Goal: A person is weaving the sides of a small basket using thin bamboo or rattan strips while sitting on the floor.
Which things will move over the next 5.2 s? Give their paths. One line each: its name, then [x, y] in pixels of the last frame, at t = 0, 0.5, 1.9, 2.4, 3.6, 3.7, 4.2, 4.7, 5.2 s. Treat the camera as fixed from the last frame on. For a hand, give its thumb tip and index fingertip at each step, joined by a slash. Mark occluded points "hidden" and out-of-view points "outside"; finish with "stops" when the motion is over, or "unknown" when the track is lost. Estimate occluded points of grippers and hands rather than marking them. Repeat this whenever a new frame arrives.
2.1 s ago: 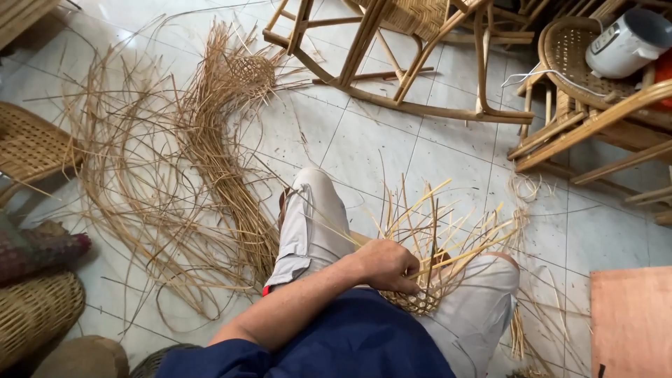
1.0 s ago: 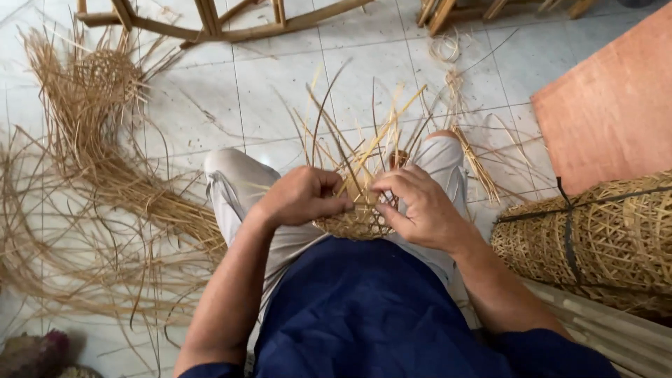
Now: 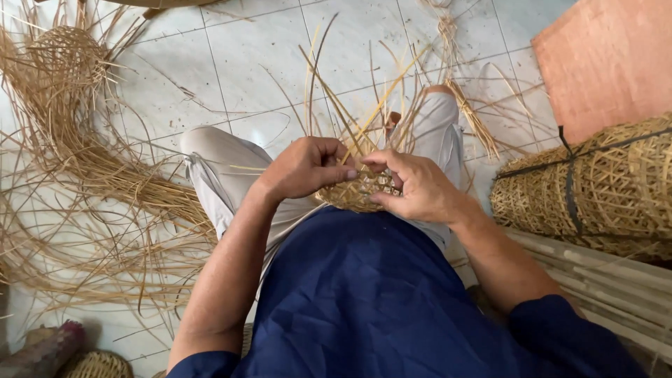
small unfinished woven bamboo basket: [357, 187] [365, 185] [387, 192] [386, 191] [371, 202] [372, 201] [374, 193] [375, 193] [387, 186]
left hand: [351, 176]/[345, 169] [352, 173]/[351, 166] [387, 209]/[386, 177] [370, 211]/[365, 195] [352, 177]/[335, 175] [352, 184]/[339, 178] [342, 153]/[316, 149] [276, 244]/[254, 252] [380, 201]/[372, 207]
right hand: [370, 197]/[364, 154] [376, 193]/[364, 159] [403, 179]/[406, 190] [396, 177]/[400, 189] [374, 188]/[376, 191] [373, 188]/[376, 193] [382, 189]/[383, 192] [386, 187]/[385, 193] [411, 188]/[406, 190]

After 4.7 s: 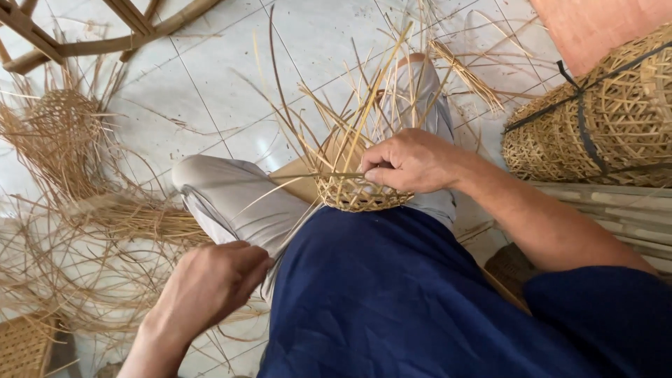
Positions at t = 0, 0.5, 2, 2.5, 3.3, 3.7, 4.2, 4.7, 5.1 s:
left hand: [267, 258]/[248, 270] [333, 206]/[319, 217] [365, 180]/[362, 183] [364, 176]/[358, 175] [364, 192]/[364, 176] [359, 186]/[360, 171] [361, 185]/[360, 169] [361, 185]/[352, 178] [361, 188]/[356, 175]
right hand: [370, 176]/[371, 181] [395, 171]/[391, 174] [377, 178]/[391, 189] [372, 179]/[385, 188] [377, 190]/[378, 192] [376, 186]/[374, 183] [373, 155]/[367, 155] [349, 159]/[339, 129] [362, 146]/[345, 144]

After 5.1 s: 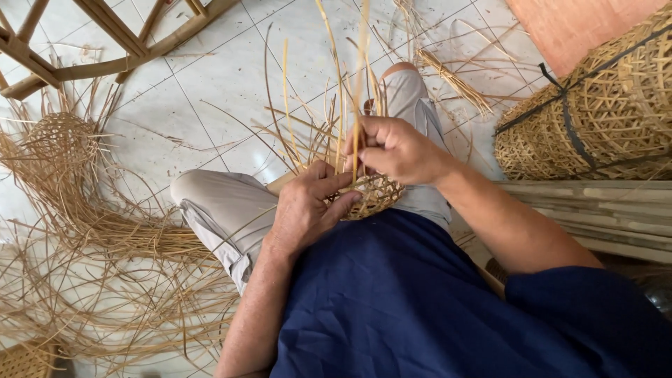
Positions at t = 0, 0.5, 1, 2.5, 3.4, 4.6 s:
left hand: [358, 196]/[353, 183] [366, 204]/[363, 187] [358, 193]/[355, 177] [360, 192]/[358, 179] [368, 196]/[367, 181] [368, 197]/[372, 182]
right hand: [356, 155]/[340, 154] [343, 121]/[350, 102] [443, 26]/[444, 28] [370, 122]/[385, 124] [378, 155]/[369, 153] [371, 176]/[374, 182]

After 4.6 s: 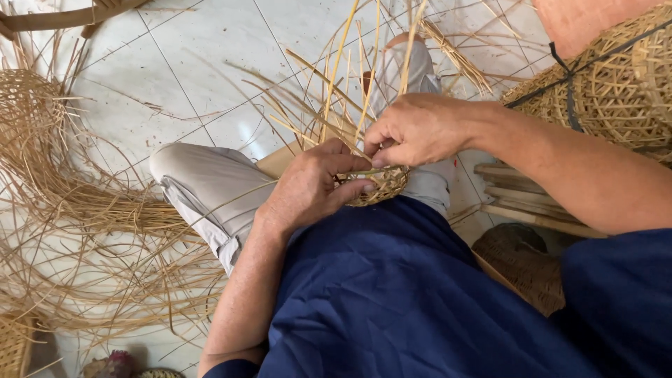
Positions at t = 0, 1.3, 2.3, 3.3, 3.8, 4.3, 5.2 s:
small unfinished woven bamboo basket: [368, 178] [374, 179] [377, 176] [342, 178] [267, 186] [261, 187] [281, 170]
left hand: [368, 183]/[373, 166] [375, 189]/[375, 171] [375, 189]/[370, 165] [345, 185]/[334, 165] [260, 185]/[252, 169] [267, 212]/[259, 194] [261, 160]/[257, 149]
right hand: [372, 160]/[374, 166] [385, 173]/[416, 174] [396, 150]/[390, 146] [351, 166]/[360, 161] [262, 158]/[269, 165] [264, 161]/[275, 170] [274, 148]/[287, 153]

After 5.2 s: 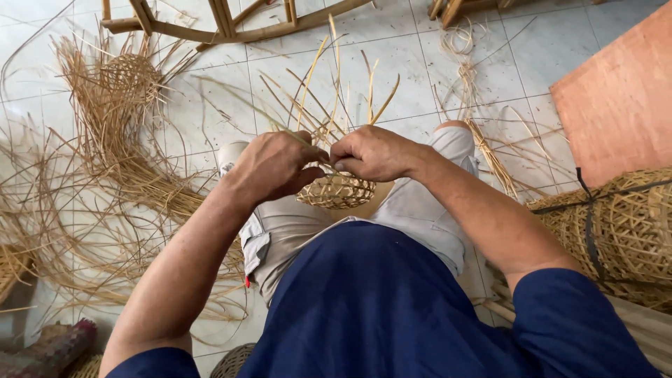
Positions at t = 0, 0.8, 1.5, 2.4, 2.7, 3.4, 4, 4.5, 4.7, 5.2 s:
small unfinished woven bamboo basket: [335, 184] [360, 183] [366, 206] [376, 204] [374, 203] [370, 200] [359, 200] stops
left hand: [324, 170]/[322, 161] [343, 179]/[318, 177] [309, 155]/[295, 169] [374, 208]/[370, 189] [372, 209]/[365, 189] [371, 182]/[370, 168] [352, 210]/[349, 190] [350, 199]/[357, 181] [351, 200]/[358, 184] [354, 195]/[359, 184]
right hand: [337, 165]/[344, 172] [364, 169]/[366, 175] [370, 205]/[374, 212] [378, 201]/[388, 207] [381, 208]/[386, 204] [382, 184]/[382, 179] [358, 201]/[362, 195] [361, 196]/[366, 191] [361, 198]/[365, 193] [373, 185]/[364, 190]

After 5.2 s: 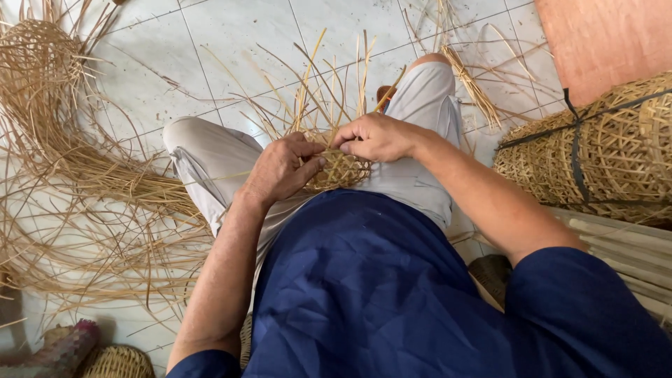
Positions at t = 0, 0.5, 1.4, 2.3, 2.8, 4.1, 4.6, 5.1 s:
small unfinished woven bamboo basket: [334, 167] [333, 166] [335, 164] [333, 164] [335, 165] [351, 170] [353, 175] [353, 175]
left hand: [324, 162]/[329, 149] [330, 164]/[330, 153] [331, 167]/[329, 157] [329, 165]/[325, 134] [331, 170]/[323, 128] [316, 162]/[324, 138] [337, 163]/[323, 164] [323, 161]/[324, 163]
right hand: [343, 148]/[334, 154] [331, 136]/[321, 129] [317, 132]/[315, 129] [342, 129]/[330, 144] [343, 141]/[340, 155] [347, 165]/[355, 168] [349, 172]/[356, 172] [350, 173]/[356, 172]

